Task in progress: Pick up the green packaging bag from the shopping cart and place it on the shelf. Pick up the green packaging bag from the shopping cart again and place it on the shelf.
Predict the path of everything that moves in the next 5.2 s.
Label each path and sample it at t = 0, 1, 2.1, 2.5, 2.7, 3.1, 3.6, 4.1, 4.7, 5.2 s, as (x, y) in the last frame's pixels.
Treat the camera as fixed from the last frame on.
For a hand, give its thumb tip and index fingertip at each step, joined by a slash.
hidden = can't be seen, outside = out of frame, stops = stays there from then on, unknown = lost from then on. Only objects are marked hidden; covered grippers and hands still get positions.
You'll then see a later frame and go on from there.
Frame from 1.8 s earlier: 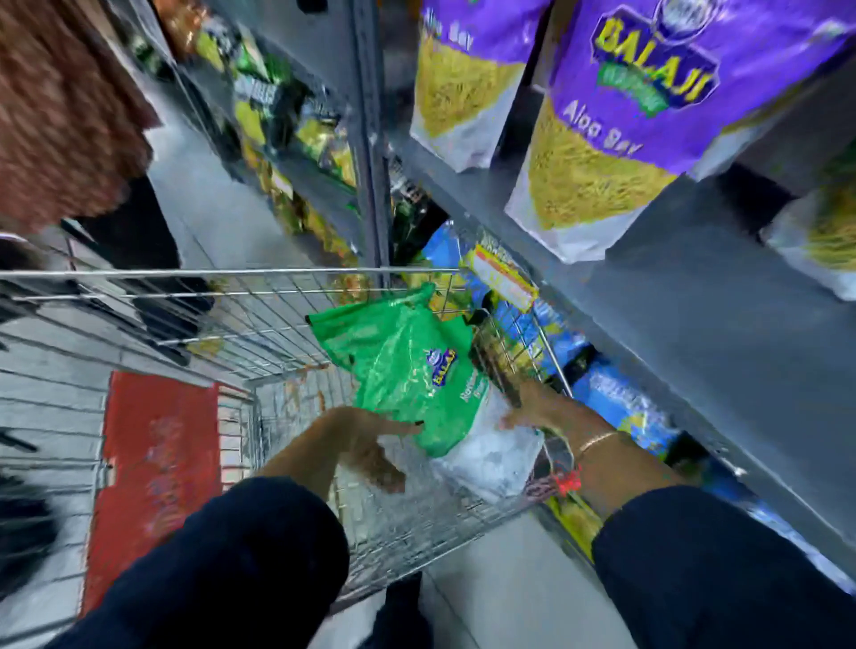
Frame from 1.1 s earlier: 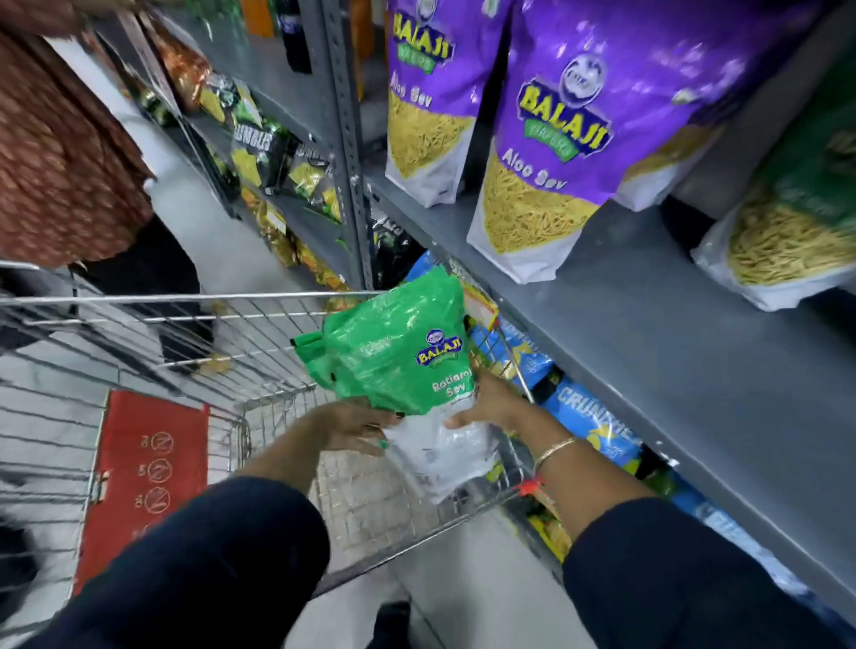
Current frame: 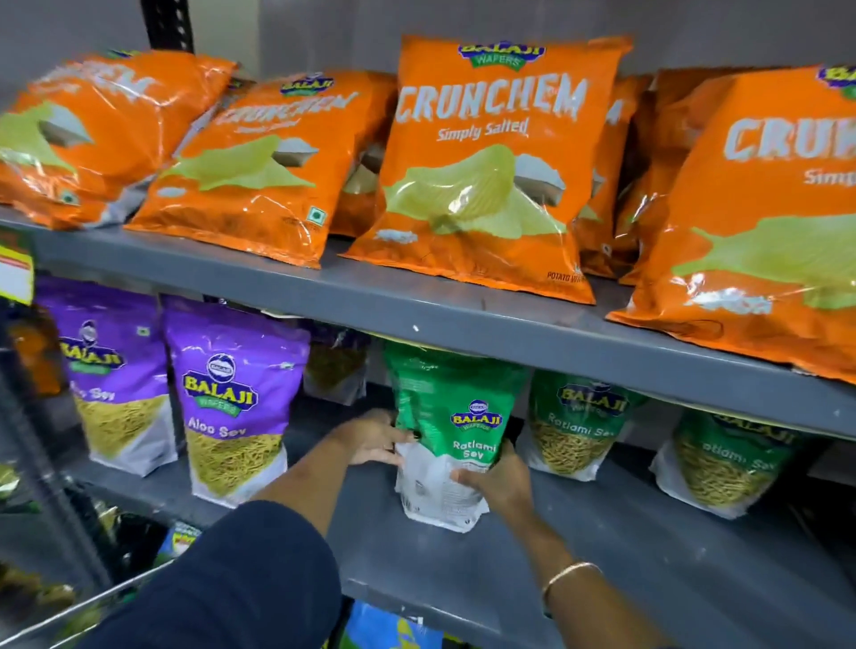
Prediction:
green Balaji Ratlami Sev bag: outside outside outside outside outside outside outside (376, 502) (591, 478) (582, 479)
left hand: (414, 443)/(417, 433) (434, 485)/(425, 428) (373, 464)/(356, 461) outside unknown
right hand: (447, 480)/(477, 450) (437, 519)/(479, 476) (423, 554)/(436, 557) outside outside outside outside/(214, 648) (410, 566)/(436, 519) (617, 543)/(634, 522) (620, 548)/(657, 540)

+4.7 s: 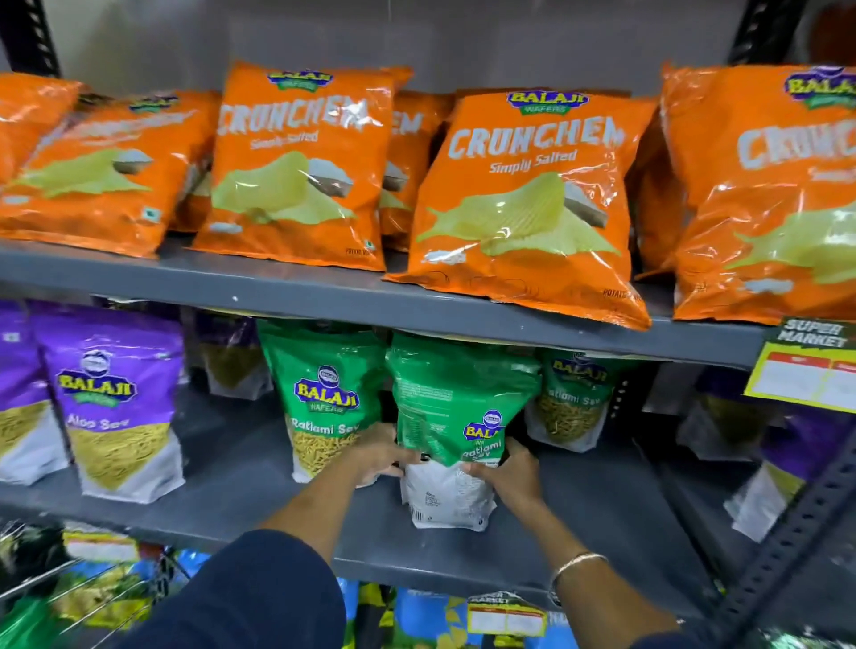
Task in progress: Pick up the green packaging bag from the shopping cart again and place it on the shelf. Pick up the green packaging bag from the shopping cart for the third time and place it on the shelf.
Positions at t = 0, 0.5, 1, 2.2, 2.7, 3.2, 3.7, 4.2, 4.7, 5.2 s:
green Balaji Ratlami Sev bag: (455, 428) (450, 432) (464, 446) (494, 430) stops
green Balaji Ratlami Sev bag: (27, 625) (27, 625) (27, 625) (27, 625) (27, 625) (27, 625) outside outside (374, 480) (598, 476)
left hand: (423, 460)/(419, 446) (405, 465)/(414, 447) (442, 482)/(440, 431) (482, 472)/(437, 421) (182, 531)/(173, 556) outside outside outside (380, 547)/(342, 545) (570, 536)/(542, 521)
right hand: (460, 471)/(480, 455) (470, 477)/(497, 467) (470, 514)/(496, 469) (515, 515)/(535, 514) (255, 583)/(264, 582) outside outside outside/(112, 601) (395, 546)/(427, 500) (605, 558)/(611, 516)

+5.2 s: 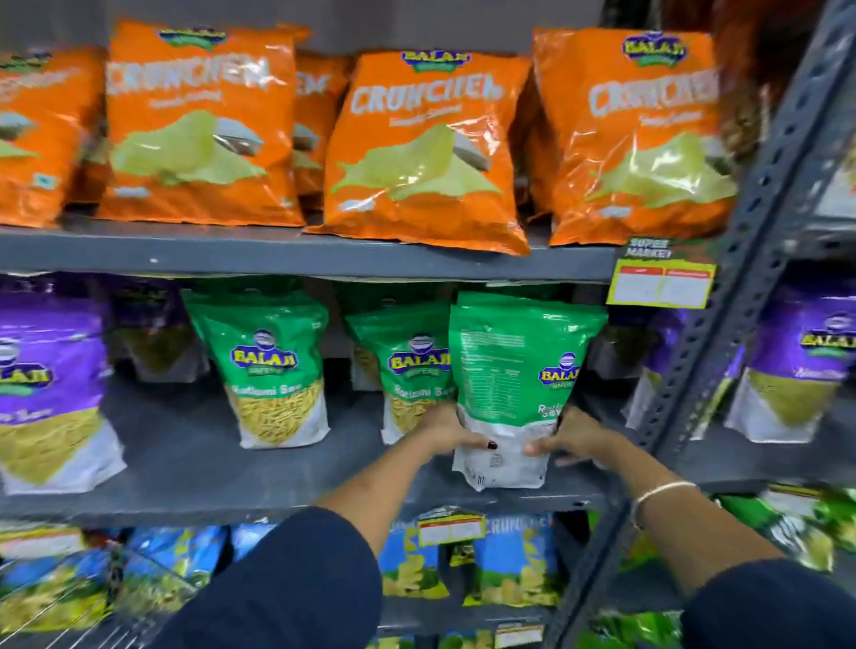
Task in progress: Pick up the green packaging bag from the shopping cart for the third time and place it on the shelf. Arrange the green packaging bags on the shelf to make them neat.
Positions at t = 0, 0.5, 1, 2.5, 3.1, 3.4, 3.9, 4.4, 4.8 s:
green Balaji Ratlami Sev bag: (267, 368) (267, 368) (267, 368) (267, 368) (267, 368) (278, 361) (192, 381) (193, 380) (206, 390)
green Balaji Ratlami Sev bag: (515, 388) (548, 373) (540, 377) (551, 368) (560, 381) stops
left hand: (499, 442)/(475, 435) (538, 416)/(509, 404) (519, 404)/(518, 387) (549, 412)/(511, 391) (274, 444)/(247, 431) (267, 423)/(251, 389) (198, 443)/(192, 409) (197, 452)/(190, 410) (187, 462)/(182, 419)
right hand: (526, 453)/(530, 422) (557, 429)/(555, 404) (569, 419)/(576, 398) (546, 442)/(547, 433) (333, 453)/(361, 411) (277, 414)/(314, 382) (198, 379)/(243, 357) (228, 345)/(252, 335) (214, 447)/(246, 413)

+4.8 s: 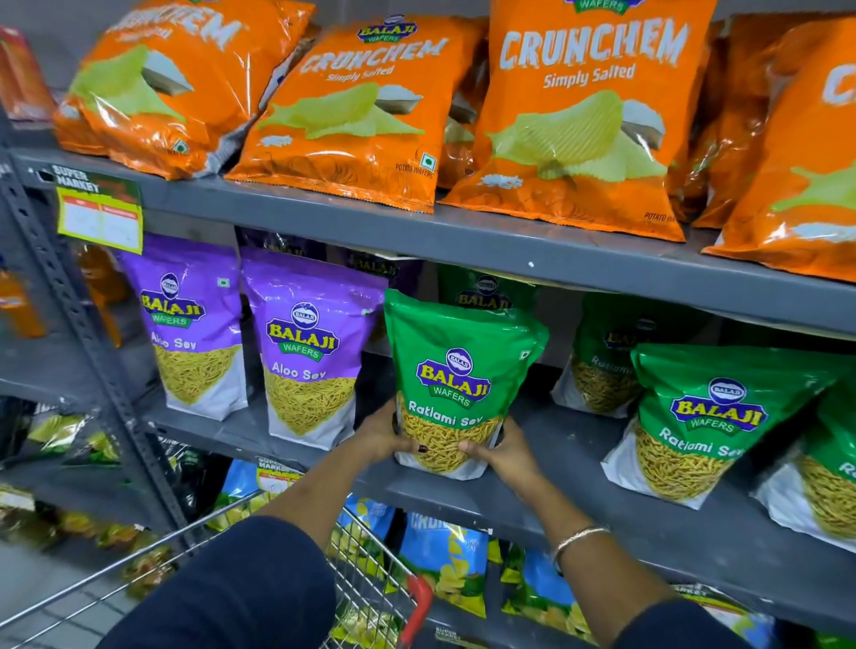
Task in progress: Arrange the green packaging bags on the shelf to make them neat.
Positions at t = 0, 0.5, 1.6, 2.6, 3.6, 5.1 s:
green Balaji Ratlami Sev bag: (709, 422) (709, 422) (637, 432) (643, 436) (623, 433) (607, 430)
green Balaji Ratlami Sev bag: (819, 468) (819, 468) (819, 468) (819, 468) (819, 468) (799, 474)
left hand: (418, 452)/(404, 403) (399, 475)/(386, 466) (617, 490)/(573, 432) (617, 501)/(576, 437) (591, 496)/(555, 428) (822, 545)/(763, 476)
right hand: (453, 448)/(474, 416) (466, 462)/(499, 428) (705, 403)/(748, 376) (651, 496)/(672, 454) (632, 492)/(660, 453) outside

